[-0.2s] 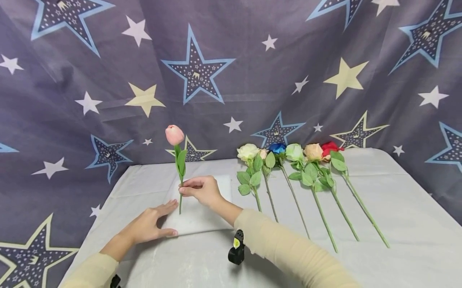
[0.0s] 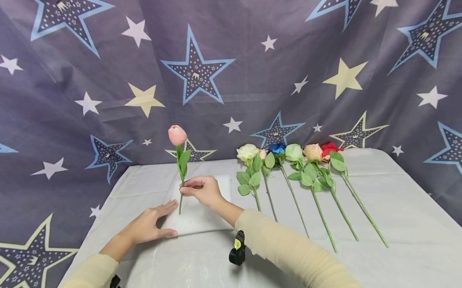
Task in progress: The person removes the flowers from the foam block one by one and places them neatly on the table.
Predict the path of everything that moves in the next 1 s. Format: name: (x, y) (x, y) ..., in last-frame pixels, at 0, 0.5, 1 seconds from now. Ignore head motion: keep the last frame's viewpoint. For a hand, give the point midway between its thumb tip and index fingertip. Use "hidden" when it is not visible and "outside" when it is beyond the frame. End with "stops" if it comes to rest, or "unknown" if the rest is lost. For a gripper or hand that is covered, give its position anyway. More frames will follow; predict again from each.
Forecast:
pink tulip: (182, 161) (201, 146) (239, 155)
right hand: (178, 187) (195, 173) (229, 176)

